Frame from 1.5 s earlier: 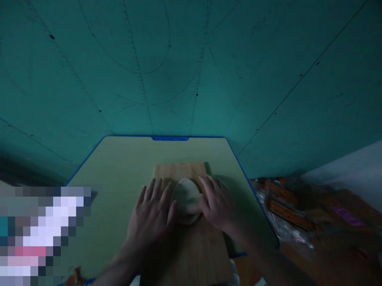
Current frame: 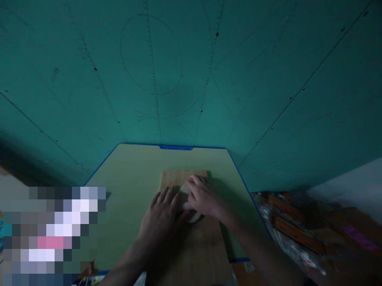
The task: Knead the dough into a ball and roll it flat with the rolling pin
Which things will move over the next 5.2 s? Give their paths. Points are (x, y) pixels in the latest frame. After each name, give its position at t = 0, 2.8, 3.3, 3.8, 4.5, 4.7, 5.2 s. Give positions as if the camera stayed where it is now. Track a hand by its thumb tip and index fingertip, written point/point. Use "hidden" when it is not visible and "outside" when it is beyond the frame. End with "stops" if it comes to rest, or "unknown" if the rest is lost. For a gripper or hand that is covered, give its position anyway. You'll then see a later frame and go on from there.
wooden rolling pin: (178, 208) (175, 206) (180, 206) (191, 211) (188, 214) (197, 210) (190, 212)
right hand: (191, 193)/(185, 189) (190, 192)/(185, 187) (203, 185)/(202, 191) (193, 172)/(189, 172) (172, 177)/(170, 172) (187, 175)/(184, 168) (174, 176)/(174, 167)

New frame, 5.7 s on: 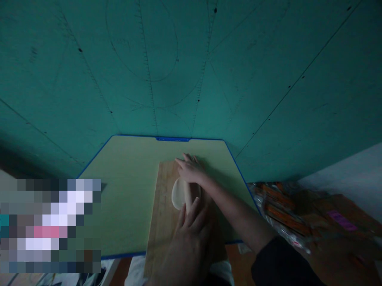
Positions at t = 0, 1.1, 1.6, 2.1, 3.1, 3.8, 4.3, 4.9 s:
wooden rolling pin: (189, 199) (195, 201) (187, 199) (201, 200) (199, 201) (205, 200) (200, 201) (195, 202)
left hand: (208, 238)/(219, 218) (208, 239)/(219, 219) (187, 235)/(204, 209) (232, 253)/(229, 233) (222, 247)/(227, 240) (234, 253)/(229, 253) (211, 246)/(224, 230) (201, 247)/(213, 228)
right hand: (179, 168)/(175, 160) (195, 170)/(191, 160) (182, 171)/(177, 162) (202, 169)/(196, 166) (197, 169)/(191, 162) (201, 171)/(190, 161) (190, 170)/(186, 162) (180, 169)/(176, 163)

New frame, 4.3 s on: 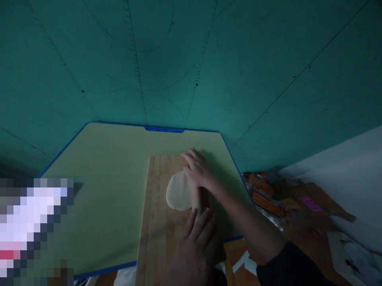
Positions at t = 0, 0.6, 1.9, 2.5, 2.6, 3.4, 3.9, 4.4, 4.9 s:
wooden rolling pin: (196, 199) (191, 200) (193, 197) (177, 198) (180, 198) (176, 201) (180, 201) (184, 201) (173, 196)
left hand: (208, 245)/(222, 228) (198, 249)/(211, 228) (201, 241)/(218, 221) (173, 252)/(186, 226) (180, 250)/(189, 229) (164, 252)/(181, 226) (171, 250)/(190, 220) (160, 245)/(182, 214) (157, 227)/(170, 203)
right hand: (185, 165)/(180, 156) (173, 164)/(169, 157) (183, 163)/(177, 155) (162, 160)/(157, 153) (164, 160)/(158, 154) (165, 162)/(162, 156) (172, 166)/(168, 156) (187, 168)/(182, 160) (174, 166)/(170, 153)

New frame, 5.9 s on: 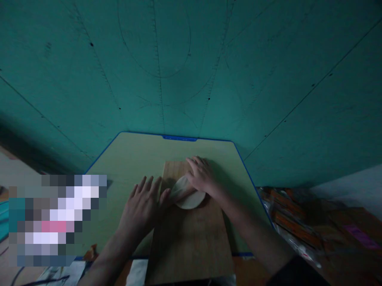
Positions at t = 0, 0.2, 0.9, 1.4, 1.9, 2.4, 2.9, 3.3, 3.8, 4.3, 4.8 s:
wooden rolling pin: (176, 196) (174, 191) (183, 195) (182, 183) (185, 196) (188, 175) (184, 193) (188, 180) (188, 192) (177, 195) (177, 184)
left hand: (167, 192)/(160, 180) (162, 181)/(156, 175) (174, 186)/(168, 176) (172, 163)/(168, 163) (174, 186)/(174, 180) (182, 149)/(178, 153) (173, 180)/(171, 173) (189, 162)/(188, 156) (180, 181)/(178, 170) (172, 205)/(169, 185) (170, 184)/(161, 172)
right hand: (188, 170)/(186, 160) (186, 167)/(185, 159) (198, 182)/(198, 170) (197, 170)/(196, 164) (200, 195)/(199, 179) (204, 164)/(205, 157) (195, 200)/(197, 182) (204, 178)/(208, 168) (196, 199)/(198, 181) (193, 178)/(191, 167) (186, 157)/(185, 154)

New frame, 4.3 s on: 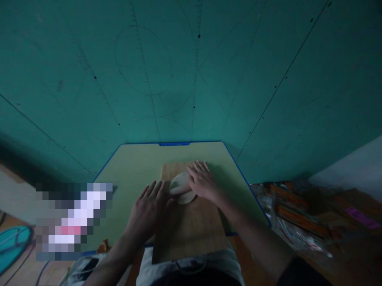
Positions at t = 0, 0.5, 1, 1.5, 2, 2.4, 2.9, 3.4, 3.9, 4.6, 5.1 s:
wooden rolling pin: (175, 191) (175, 183) (187, 202) (183, 181) (181, 174) (183, 185) (180, 187) (179, 172) (182, 190) (179, 176) (179, 188)
left hand: (171, 199)/(168, 184) (168, 183)/(160, 174) (183, 237)/(183, 207) (180, 175)/(172, 166) (177, 158)/(172, 159) (177, 181)/(171, 173) (176, 189)/(170, 176) (173, 163)/(173, 158) (177, 197)/(168, 182) (171, 171)/(174, 164) (174, 187)/(167, 173)
right hand: (188, 175)/(186, 167) (181, 159)/(180, 157) (201, 188)/(199, 174) (196, 165)/(196, 161) (196, 157)/(195, 158) (195, 176)/(195, 166) (192, 177)/(193, 169) (191, 151)/(192, 152) (194, 187)/(195, 174) (188, 160)/(191, 154) (188, 187)/(193, 170)

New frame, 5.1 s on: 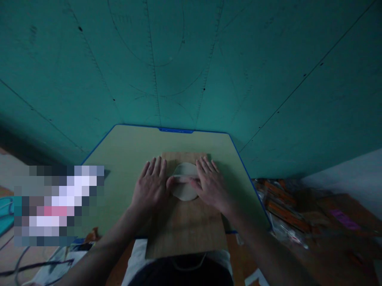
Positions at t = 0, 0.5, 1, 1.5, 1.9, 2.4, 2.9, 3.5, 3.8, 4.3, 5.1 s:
wooden rolling pin: (179, 180) (180, 189) (179, 174) (182, 193) (181, 198) (180, 176) (179, 181) (178, 191) (178, 172) (178, 185) (180, 171)
flat round piece of dough: (186, 182) (186, 181) (188, 184) (187, 183) (187, 185) (186, 184) (186, 183) (187, 177) (187, 186) (186, 173) (186, 185)
left hand: (173, 177)/(166, 162) (166, 178)/(165, 183) (172, 149)/(169, 153) (176, 188)/(173, 173) (179, 200)/(171, 179) (176, 160)/(173, 158) (176, 169)/(172, 164) (186, 187)/(183, 170) (184, 158)/(183, 153) (186, 185)/(188, 172) (186, 156)/(182, 153)
right hand: (188, 179)/(195, 162) (197, 177)/(196, 173) (195, 151)/(195, 150) (195, 184)/(196, 170) (194, 195)/(196, 179) (190, 157)/(192, 153) (192, 167)/(194, 159) (191, 176)/(193, 164) (191, 152)/(189, 147) (188, 179)/(188, 166) (189, 156)/(191, 148)

